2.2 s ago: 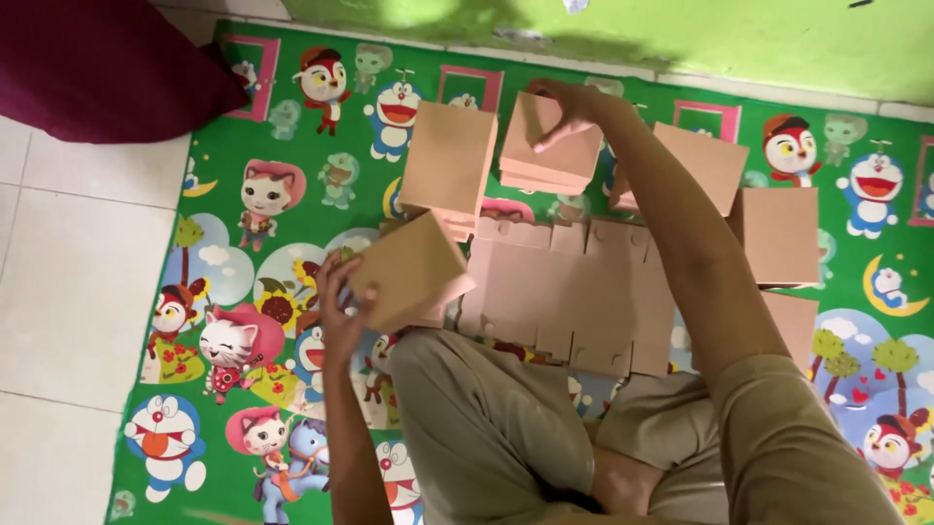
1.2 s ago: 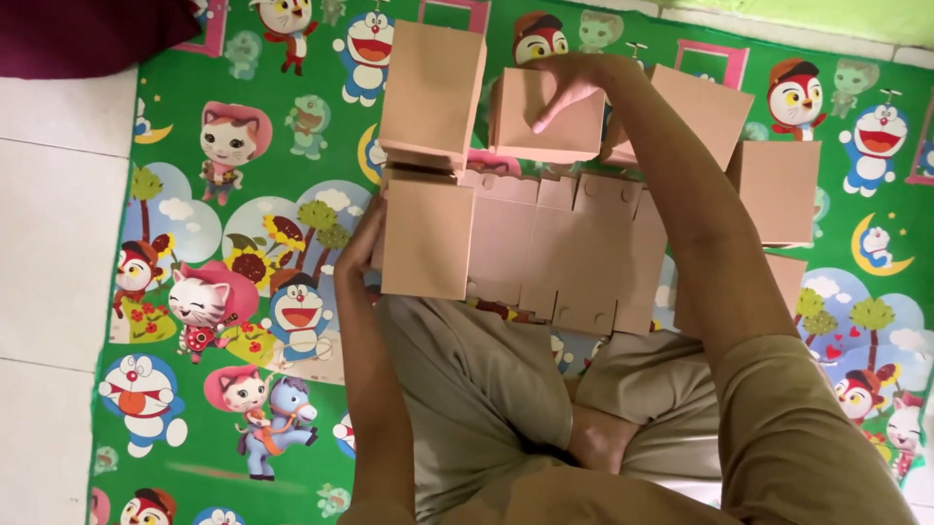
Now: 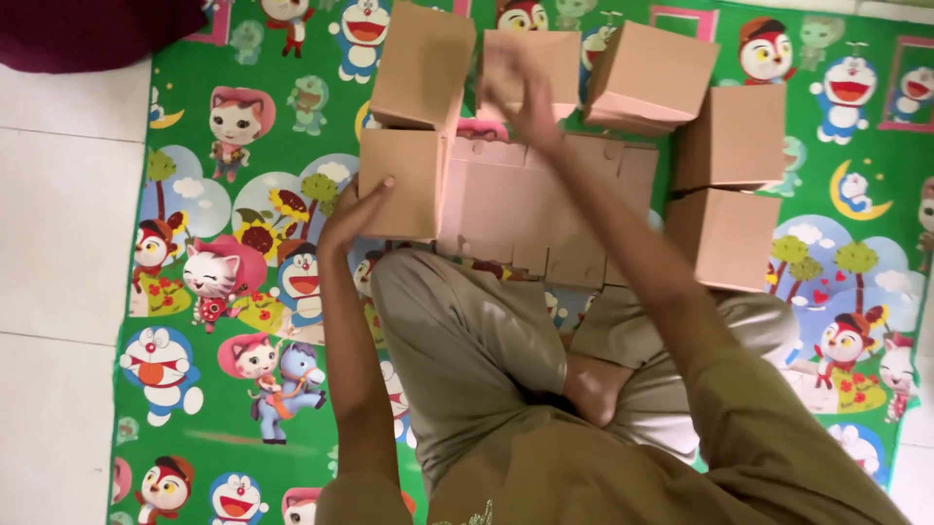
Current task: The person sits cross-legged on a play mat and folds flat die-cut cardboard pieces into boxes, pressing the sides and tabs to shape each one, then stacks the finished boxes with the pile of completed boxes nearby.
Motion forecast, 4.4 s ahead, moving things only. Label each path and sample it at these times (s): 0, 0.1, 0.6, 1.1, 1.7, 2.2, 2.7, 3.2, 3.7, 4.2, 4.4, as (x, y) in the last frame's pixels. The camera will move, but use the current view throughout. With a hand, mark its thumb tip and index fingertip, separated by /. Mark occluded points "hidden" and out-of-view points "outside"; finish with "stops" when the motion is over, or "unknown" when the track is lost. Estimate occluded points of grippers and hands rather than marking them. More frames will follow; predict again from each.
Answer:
folded brown cardboard box: (400, 184) (393, 183) (389, 195) (401, 194) (414, 198) stops
left hand: (382, 176)/(379, 172) (355, 159)/(360, 165) (337, 178)/(370, 187) (343, 179)/(371, 189) (498, 275)/(492, 254) (530, 288)/(529, 239) (538, 287)/(537, 243) (539, 289)/(538, 248) stops
right hand: (479, 89)/(494, 48) (464, 154)/(478, 125) (425, 193)/(443, 183) (418, 199)/(441, 183) (609, 267)/(644, 253) (629, 263)/(657, 253) (580, 267)/(596, 242) (592, 213)/(615, 157) (593, 258)/(625, 248) (569, 252)/(571, 247) (580, 249)/(585, 243)

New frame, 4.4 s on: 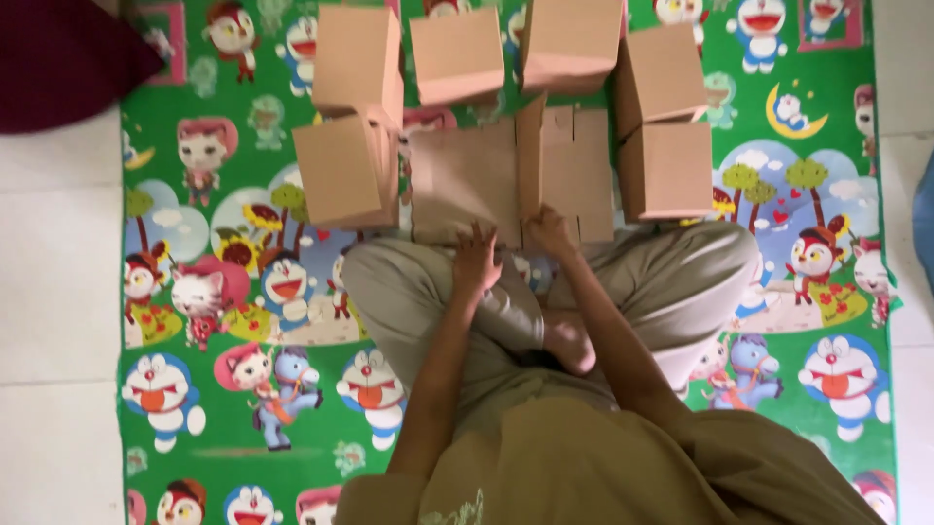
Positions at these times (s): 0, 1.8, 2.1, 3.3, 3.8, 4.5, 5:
flat die-cut cardboard sheet: (489, 179) (487, 194) (487, 185) (475, 158) (479, 154) (515, 164) (512, 168)
left hand: (502, 258)/(494, 225) (489, 216)/(485, 210) (481, 220)/(474, 216) (454, 270)/(452, 238) (374, 340)/(372, 312) (460, 318)/(463, 294) (569, 258)/(574, 233)
right hand: (531, 217)/(536, 212) (527, 156)/(519, 121) (529, 160)/(520, 132) (456, 207)/(460, 181) (459, 204)/(476, 154) (576, 215)/(592, 188) (577, 215)/(591, 186)

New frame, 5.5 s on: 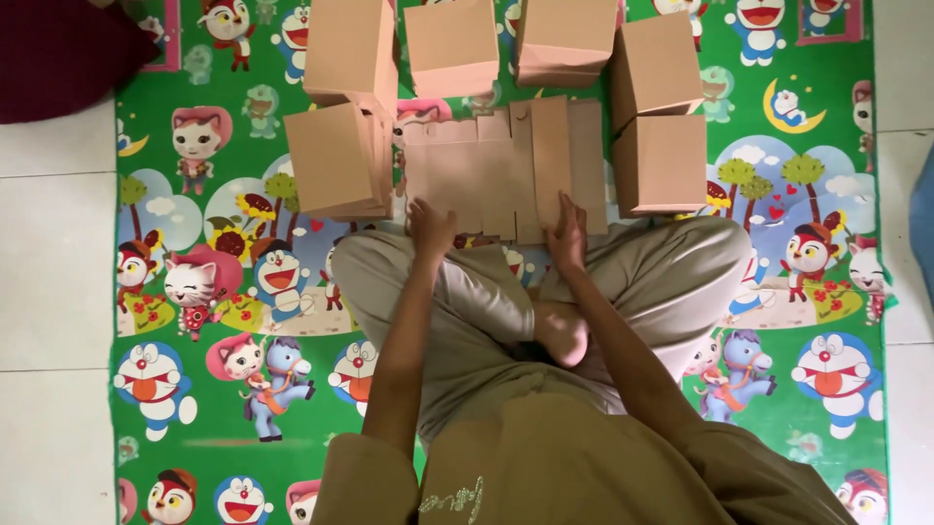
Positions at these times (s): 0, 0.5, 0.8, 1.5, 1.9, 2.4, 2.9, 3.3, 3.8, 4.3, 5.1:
flat die-cut cardboard sheet: (493, 175) (489, 174) (490, 171) (492, 172) (496, 178) (494, 191) (496, 185) (508, 185) (521, 192) (520, 184) (525, 144)
left hand: (450, 213)/(418, 199) (442, 216)/(406, 202) (445, 219)/(410, 199) (432, 200)/(432, 200) (446, 214)/(437, 176) (433, 183)/(431, 181) (447, 184)/(441, 164) (511, 188)/(495, 150) (541, 194)/(531, 161) (508, 225)/(511, 147) (525, 206)/(496, 167)
right hand: (543, 223)/(560, 188) (540, 224)/(552, 195) (540, 221)/(552, 193) (539, 221)/(553, 193) (542, 230)/(550, 183) (541, 243)/(546, 174) (531, 241)/(540, 169) (528, 245)/(536, 178) (549, 246)/(548, 191) (554, 235)/(558, 170) (548, 211)/(566, 162)

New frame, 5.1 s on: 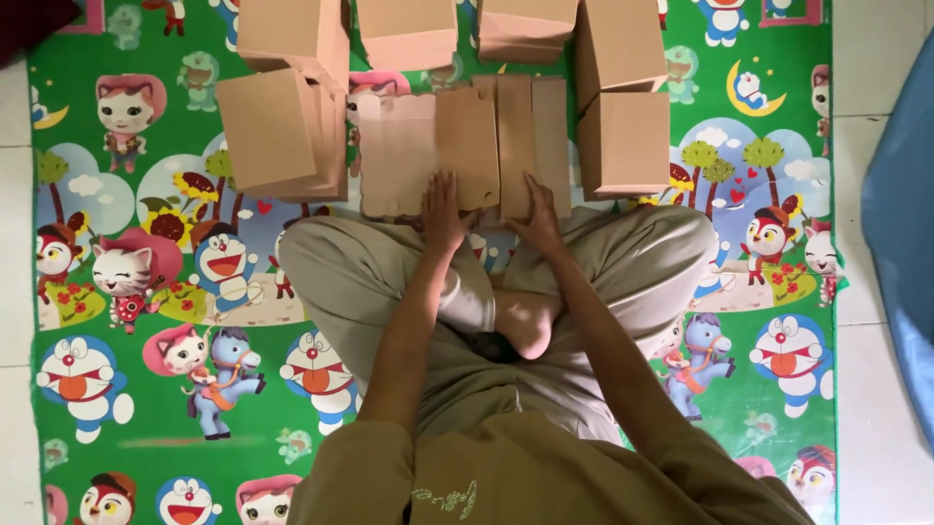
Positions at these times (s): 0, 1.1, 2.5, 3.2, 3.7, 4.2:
flat die-cut cardboard sheet: (483, 149) (467, 181) (485, 181) (491, 181) (495, 169) (493, 164)
left hand: (484, 213)/(454, 172) (465, 220)/(438, 225) (482, 209)/(483, 174) (493, 242)/(506, 204) (496, 205)/(496, 172) (416, 212)/(442, 172)
right hand: (508, 219)/(525, 169) (541, 237)/(528, 232) (538, 195)/(534, 192) (522, 199)/(533, 206) (497, 211)/(516, 207) (493, 201)/(506, 195)

